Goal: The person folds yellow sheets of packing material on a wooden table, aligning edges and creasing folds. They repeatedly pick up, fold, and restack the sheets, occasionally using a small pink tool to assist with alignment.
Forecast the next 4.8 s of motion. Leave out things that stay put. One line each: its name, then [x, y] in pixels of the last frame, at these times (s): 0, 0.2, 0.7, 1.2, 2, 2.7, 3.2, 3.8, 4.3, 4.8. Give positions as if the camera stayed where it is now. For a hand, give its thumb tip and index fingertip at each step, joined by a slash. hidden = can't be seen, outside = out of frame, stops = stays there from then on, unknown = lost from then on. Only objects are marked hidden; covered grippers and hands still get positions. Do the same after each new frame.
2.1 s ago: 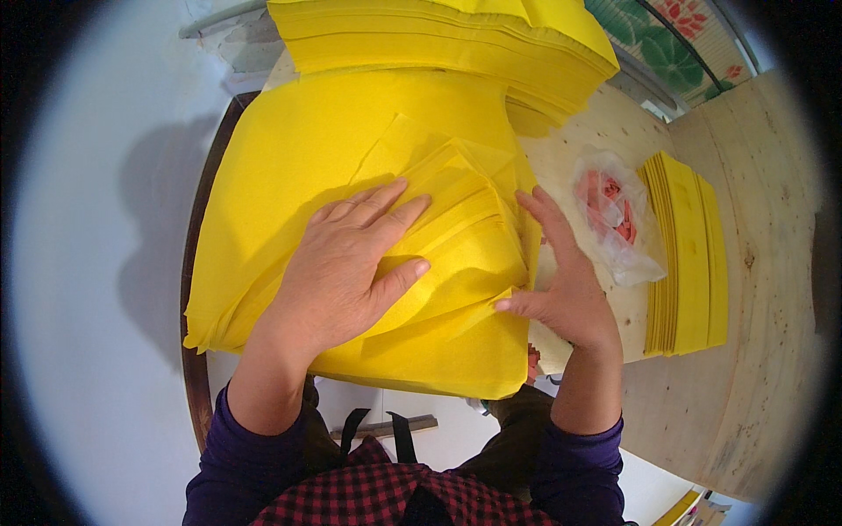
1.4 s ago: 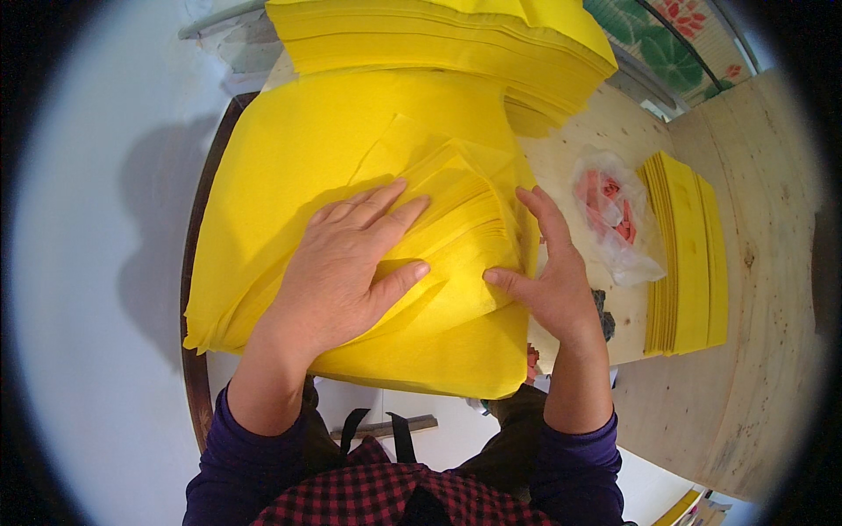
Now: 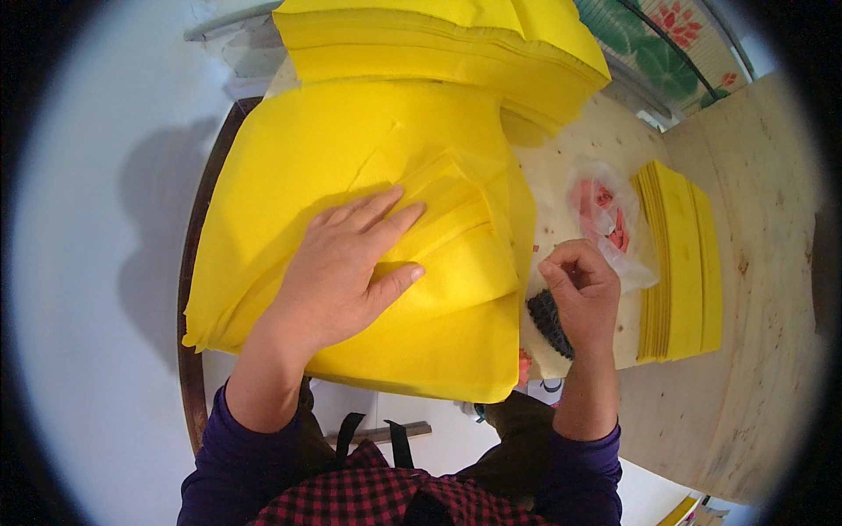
right hand: [539, 266]/[549, 264] [497, 266]/[524, 250] [488, 296]/[524, 237] [486, 275]/[522, 211] [485, 283]/[518, 207] [482, 281]/[517, 204] [492, 267]/[525, 201] [498, 283]/[530, 202] [484, 278]/[519, 200] [484, 269]/[519, 201]

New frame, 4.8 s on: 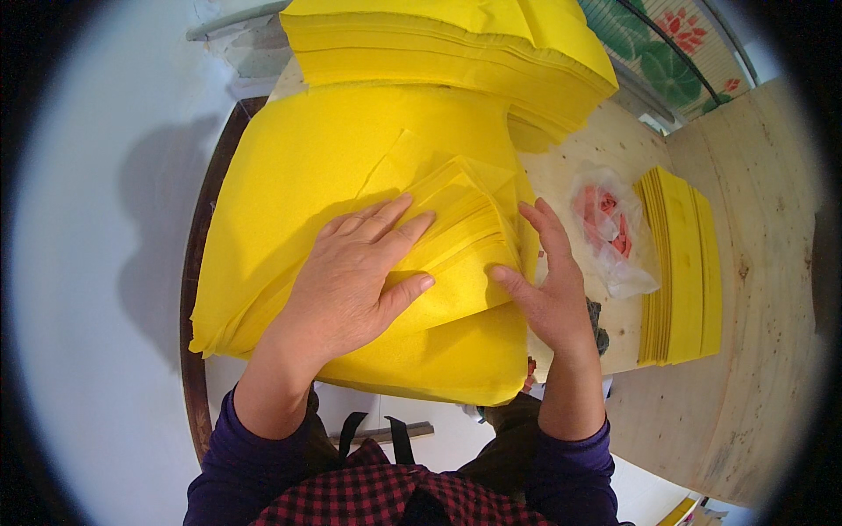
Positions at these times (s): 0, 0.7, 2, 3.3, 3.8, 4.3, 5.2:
dark gray knitted cloth: [596, 326] [596, 326] [596, 326] [596, 326] [559, 324] [567, 328] [590, 321]
right hand: [490, 276]/[525, 208] [487, 275]/[520, 209] [492, 299]/[519, 215] [517, 278]/[543, 217] [554, 312]/[561, 293] [562, 287]/[573, 289] [493, 273]/[528, 213]

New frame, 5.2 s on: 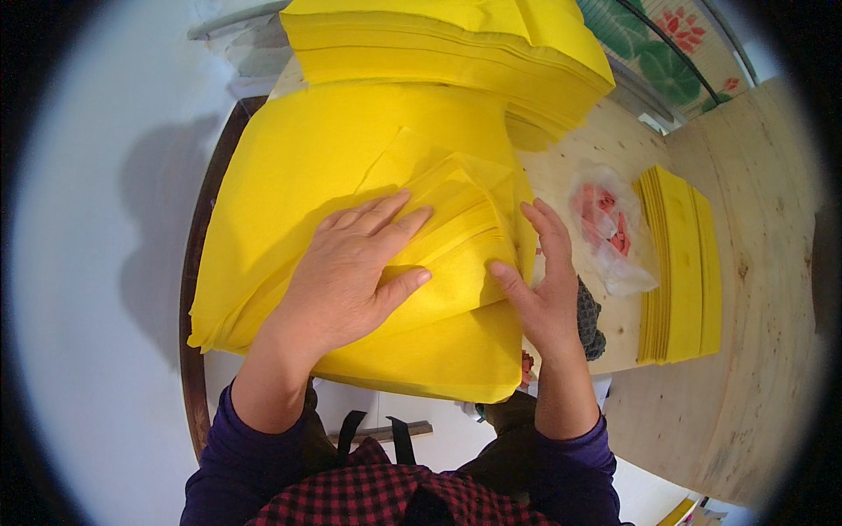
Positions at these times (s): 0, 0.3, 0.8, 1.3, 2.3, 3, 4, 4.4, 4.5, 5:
stack of large yellow sheets: [367, 231] [367, 232] [369, 231] [367, 231] [371, 232] [379, 232] [419, 257] [413, 247] stops
right hand: [491, 270]/[526, 210] [486, 297]/[518, 213] [489, 276]/[529, 207] [502, 293]/[539, 207] [518, 340]/[524, 280] [544, 310]/[546, 291] [558, 320]/[556, 307] [560, 326]/[556, 312] [562, 326]/[557, 311] [621, 283]/[619, 277]

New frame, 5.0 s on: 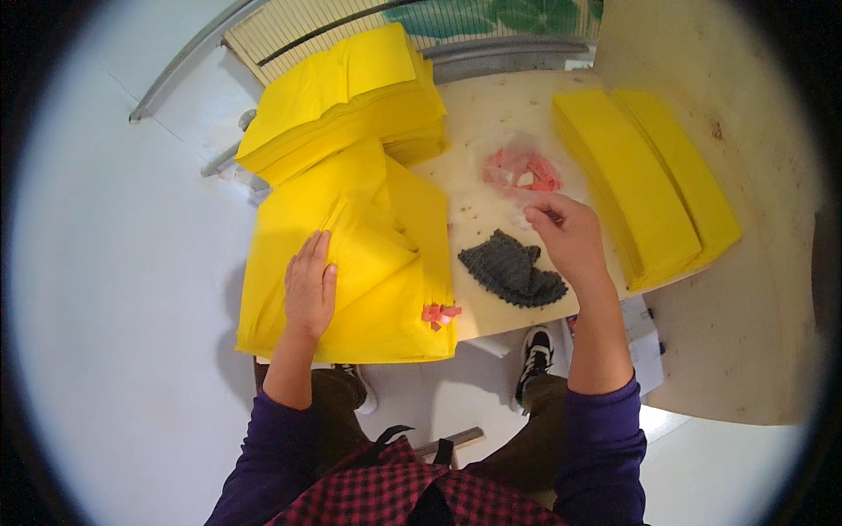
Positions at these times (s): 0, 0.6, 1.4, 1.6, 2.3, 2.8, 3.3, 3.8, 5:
stack of large yellow sheets: [351, 256] [342, 251] [327, 255] [324, 256] [319, 268] [314, 269] [313, 270] [316, 269] [315, 264]
small pink strip: hidden hidden hidden [537, 158] [379, 310] [380, 315] [377, 316] hidden hidden
left hand: [331, 266]/[324, 233] [342, 274]/[334, 237] [350, 275]/[342, 240] [349, 272]/[341, 238] [360, 274]/[346, 236] [358, 292]/[310, 232] [353, 295]/[309, 230] [377, 335]/[356, 272] [384, 328]/[368, 283]
right hand: [527, 214]/[530, 211] [541, 179]/[547, 173] [557, 171]/[563, 164] [566, 163]/[571, 159] [443, 307]/[448, 307] [438, 314]/[451, 307] [441, 315]/[442, 309] [446, 316]/[454, 309] [392, 220]/[386, 188]

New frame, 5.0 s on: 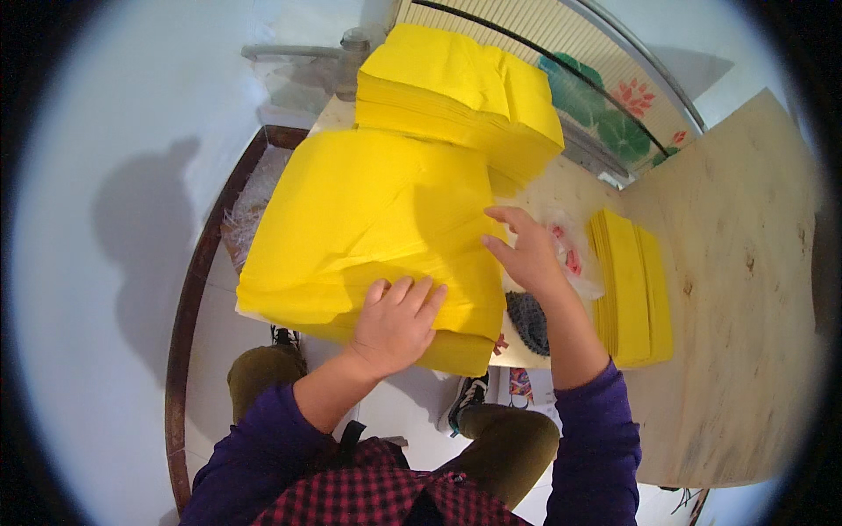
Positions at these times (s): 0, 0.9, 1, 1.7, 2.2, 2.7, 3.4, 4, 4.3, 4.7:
left hand: [427, 331]/[443, 287] [430, 330]/[448, 296] [429, 329]/[452, 294] [427, 320]/[445, 284] [422, 303]/[436, 263] [427, 308]/[439, 268] [435, 329]/[453, 298] [434, 323]/[453, 297] [424, 334]/[442, 312] [417, 334]/[434, 316]
right hand: [484, 241]/[489, 211] [494, 248]/[489, 237] [496, 258]/[492, 250] [513, 279]/[509, 262] [542, 279]/[516, 283] [509, 221]/[475, 243] [494, 264]/[485, 257] [501, 259]/[488, 254] [506, 265]/[495, 268] [522, 330]/[528, 303]

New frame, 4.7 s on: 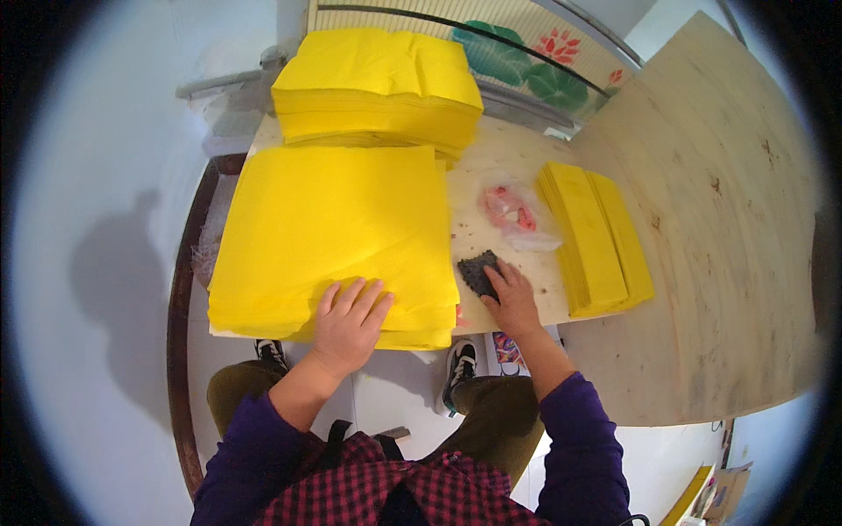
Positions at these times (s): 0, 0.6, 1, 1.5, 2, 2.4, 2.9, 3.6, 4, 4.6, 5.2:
dark gray knitted cloth: [480, 274] [492, 232] [492, 185] [506, 201] stops
clear plastic bag of pink strips: [513, 213] [511, 200] [513, 169] stops
left hand: [376, 319]/[387, 298] [364, 328]/[377, 302] [365, 329]/[379, 313] [366, 320]/[380, 292] [364, 330]/[366, 279] [351, 335]/[336, 288] [185, 266]/[198, 251] [234, 276]/[226, 255] [236, 287]/[224, 261] [242, 266]/[229, 240] [240, 267]/[230, 241]
right hand: [488, 297]/[488, 269] [496, 249]/[498, 227] [497, 201]/[502, 186] [492, 266]/[493, 249] [446, 301]/[460, 267] [445, 294]/[458, 264] [459, 280]/[473, 257] [462, 278]/[475, 256] [452, 246]/[462, 222] [430, 203]/[445, 193] [437, 198]/[446, 189]

